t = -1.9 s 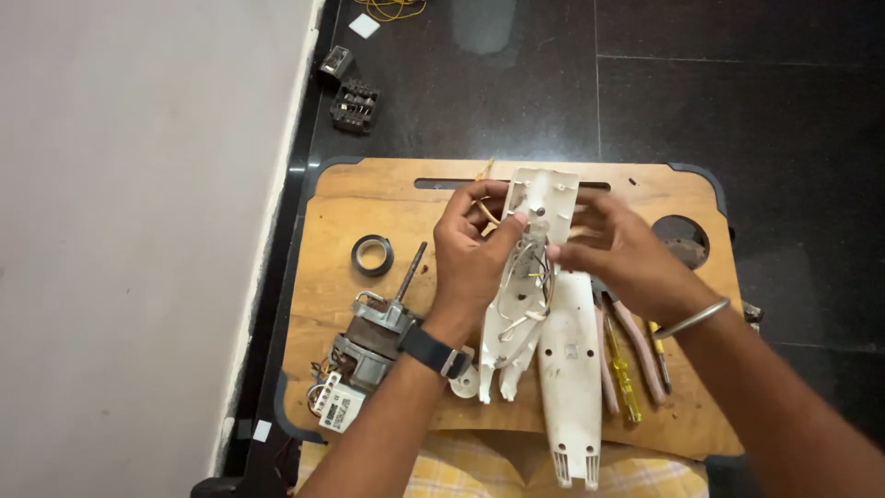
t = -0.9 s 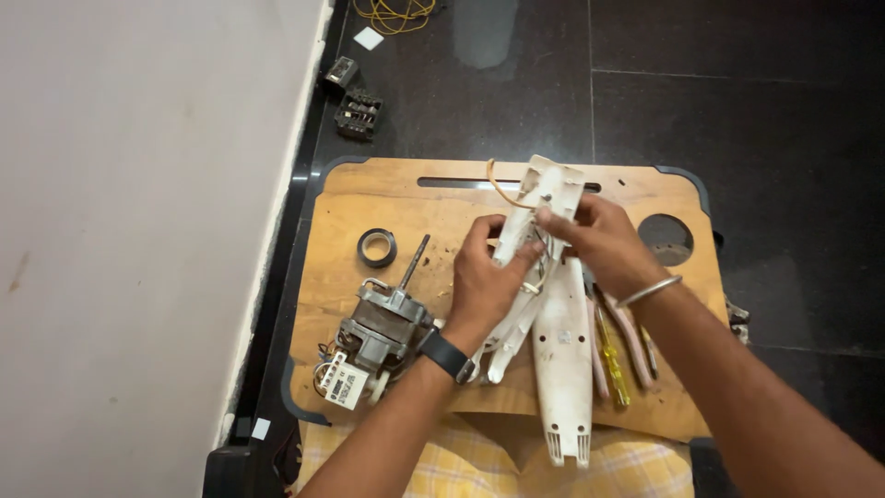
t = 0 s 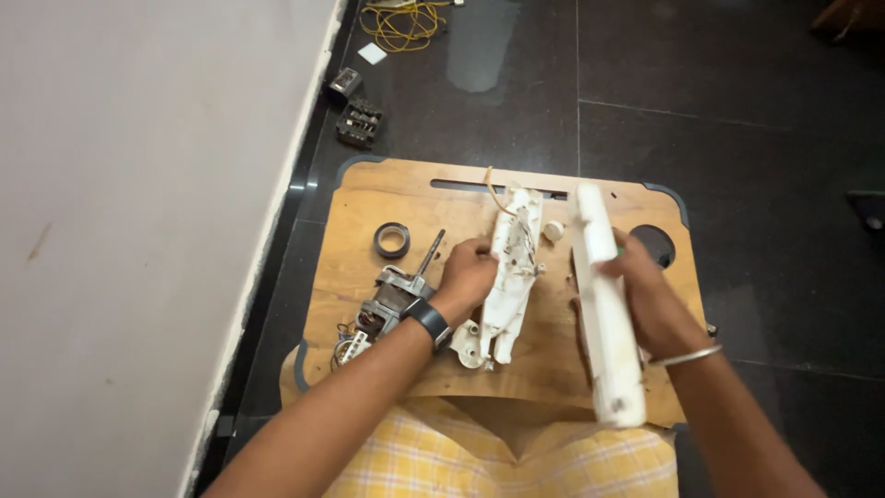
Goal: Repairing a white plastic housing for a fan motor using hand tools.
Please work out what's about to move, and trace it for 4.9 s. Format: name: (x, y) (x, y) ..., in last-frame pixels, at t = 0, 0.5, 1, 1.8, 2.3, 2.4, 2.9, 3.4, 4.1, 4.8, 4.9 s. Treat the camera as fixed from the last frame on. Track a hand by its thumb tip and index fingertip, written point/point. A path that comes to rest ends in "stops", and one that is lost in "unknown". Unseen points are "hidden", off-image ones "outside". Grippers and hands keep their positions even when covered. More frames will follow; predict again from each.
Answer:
white plastic housing half with wiring: (514, 274) (501, 259) (498, 264) (496, 258) (500, 257) hidden hidden hidden hidden hidden hidden
white plastic housing cover with screw holes: (607, 302) (536, 261) (523, 265) (519, 257) (519, 257) (517, 256) (523, 253) (526, 246) (525, 236) (527, 226) (528, 226)
left hand: (497, 256)/(499, 250) (492, 250)/(508, 243) (499, 249)/(508, 242) (524, 253)/(512, 234) (523, 257)/(505, 239) (543, 270)/(509, 245) (544, 268)/(516, 246) (511, 215)/(528, 258) (502, 203)/(528, 229) (524, 207)/(531, 247) (524, 207)/(529, 249)
right hand: (598, 269)/(603, 235) (520, 240)/(574, 202) (507, 252)/(565, 203) (522, 229)/(561, 203) (530, 223)/(516, 232) (529, 226)/(521, 234) (529, 224)/(528, 236) (534, 222)/(535, 222) (484, 341)/(501, 304) (499, 323)/(519, 294) (498, 322)/(523, 294)

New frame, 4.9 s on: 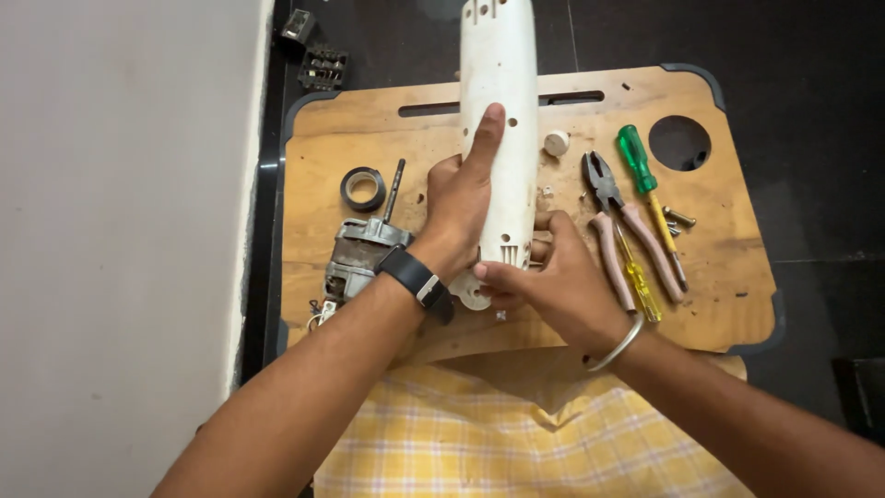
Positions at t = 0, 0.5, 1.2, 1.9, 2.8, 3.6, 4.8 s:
white plastic housing half with wiring: hidden hidden hidden (555, 168) (550, 133) stops
white plastic housing cover with screw holes: (502, 136) (506, 135) (511, 132) (533, 141) (522, 134) stops
left hand: (493, 111)/(515, 170) (497, 117)/(514, 171) (505, 128)/(521, 157) (529, 156)/(536, 184) (529, 170)/(494, 161) stops
right hand: (486, 265)/(515, 228) (478, 265)/(507, 237) (472, 276)/(510, 218) (597, 116)/(580, 155) (553, 144)/(519, 132) (556, 146)/(513, 131) (562, 141)/(504, 127)

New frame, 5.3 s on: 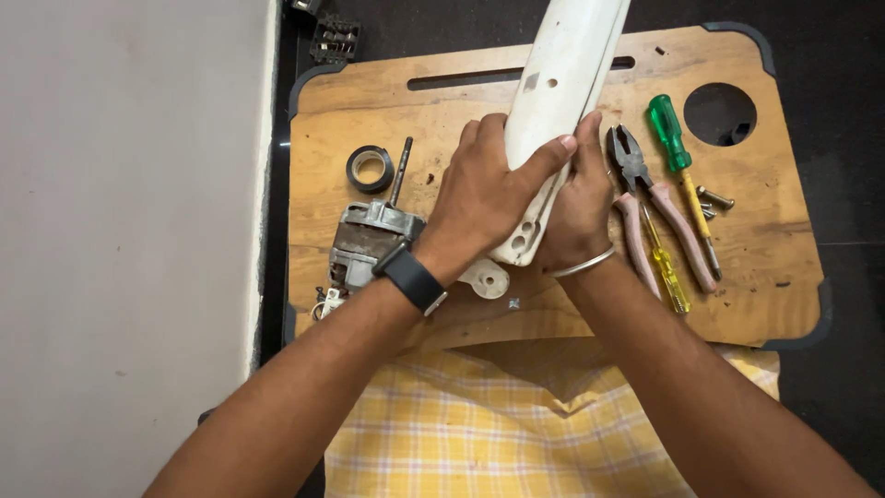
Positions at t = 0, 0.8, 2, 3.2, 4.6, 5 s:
white plastic housing half with wiring: (588, 105) (573, 117) (572, 110) (568, 106) stops
white plastic housing cover with screw holes: (556, 101) (528, 95) (528, 95) (534, 100) (541, 95) (554, 97)
left hand: (566, 143)/(517, 139) (546, 116)/(505, 146) (554, 123)/(497, 140) (552, 127)/(508, 152) (553, 124)/(501, 141) (535, 107)/(512, 134)
right hand: (601, 116)/(537, 101) (604, 109)/(541, 93) (595, 104)/(520, 96) (588, 102)/(519, 97) (593, 99)/(522, 96) (599, 111)/(527, 97)

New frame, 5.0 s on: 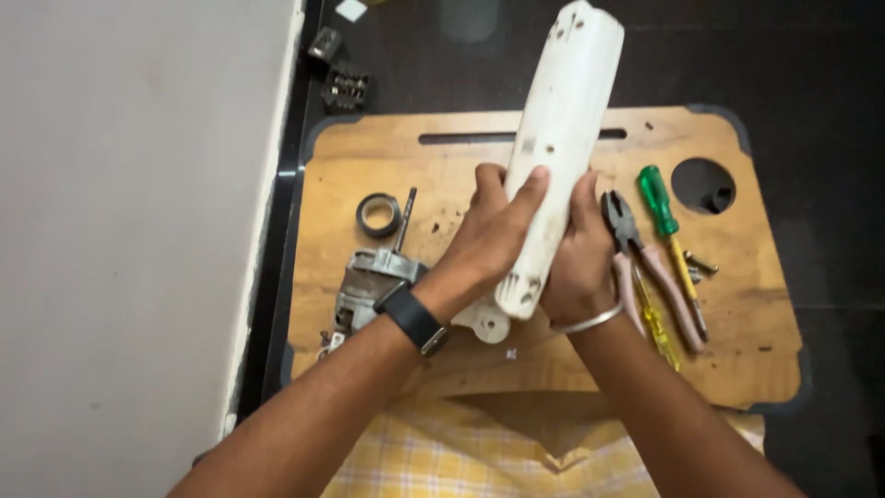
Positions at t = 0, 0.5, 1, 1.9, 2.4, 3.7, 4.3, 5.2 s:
white plastic housing half with wiring: (571, 166) (526, 183) (527, 211) (545, 203) (551, 228) (556, 243) (559, 243) (553, 250)
white plastic housing cover with screw holes: (557, 160) (550, 183) (558, 210) (575, 214) (584, 234) (591, 246) stops
left hand: (541, 169)/(516, 189) (537, 177)/(538, 198) (564, 230)/(526, 210) (582, 258)/(526, 212) (577, 158)/(584, 104) (587, 180)/(565, 173) (566, 171)/(567, 160) (579, 162)/(574, 152)
right hand: (598, 175)/(532, 158) (593, 168)/(549, 175) (584, 193)/(567, 189) (604, 128)/(565, 147) (610, 145)/(584, 141) (609, 165)/(624, 152) stops

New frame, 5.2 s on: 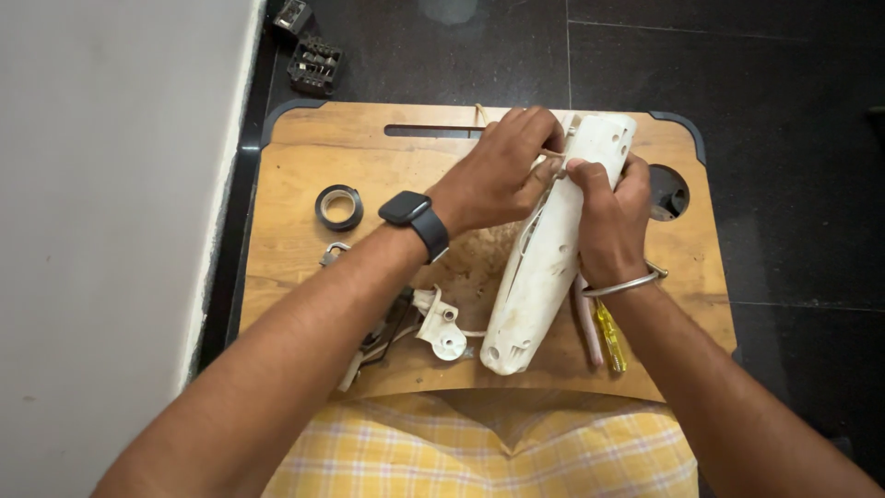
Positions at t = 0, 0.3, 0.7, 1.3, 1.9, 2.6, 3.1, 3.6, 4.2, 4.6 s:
white plastic housing half with wiring: (524, 241) (523, 242) (523, 233) (519, 228) (519, 236) (524, 211) (523, 208) stops
white plastic housing cover with screw holes: (556, 242) (555, 243) (556, 239) (550, 233) (552, 232) (550, 223) stops
left hand: (555, 155)/(550, 146) (544, 164)/(549, 152) (547, 157)/(528, 156) (545, 159)/(539, 165) (582, 228)/(557, 147) (522, 220)/(521, 212) (524, 223)/(514, 217) (513, 209)/(525, 163) (514, 205)/(527, 178) (520, 211)/(515, 163)
right hand: (578, 164)/(598, 153) (578, 164)/(599, 153) (580, 162)/(610, 150) (598, 143)/(605, 137) (603, 138)/(566, 141) (552, 160)/(579, 131) (550, 169)/(574, 129) (551, 167)/(583, 126) stops

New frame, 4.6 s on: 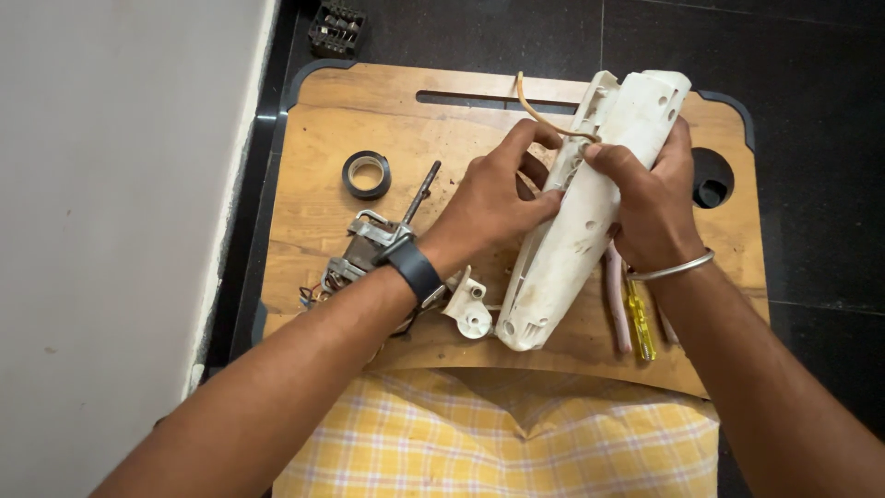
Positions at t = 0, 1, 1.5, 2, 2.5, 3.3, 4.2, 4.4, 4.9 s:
white plastic housing half with wiring: (556, 191) (558, 199) (561, 198) (558, 204) (563, 189) (578, 228) (562, 192) (568, 185) (560, 181)
white plastic housing cover with screw holes: (590, 212) (585, 209) (591, 206) (586, 212) (590, 207) (558, 209) (531, 189) (536, 180) (531, 176)
left hand: (560, 196)/(557, 144) (584, 244)/(561, 179) (600, 249)/(561, 199) (605, 258)/(552, 199) (603, 250)/(549, 198) (547, 205)/(565, 193) (513, 124)/(554, 152) (520, 117)/(570, 145) (556, 143)/(515, 158)
right hand: (596, 155)/(637, 109) (595, 142)/(641, 109) (678, 99)/(619, 101) (702, 107)/(637, 105) (708, 108)/(625, 102) (583, 135)/(642, 117) (542, 252)/(579, 126) (546, 246)/(580, 112) (539, 234)/(579, 127)

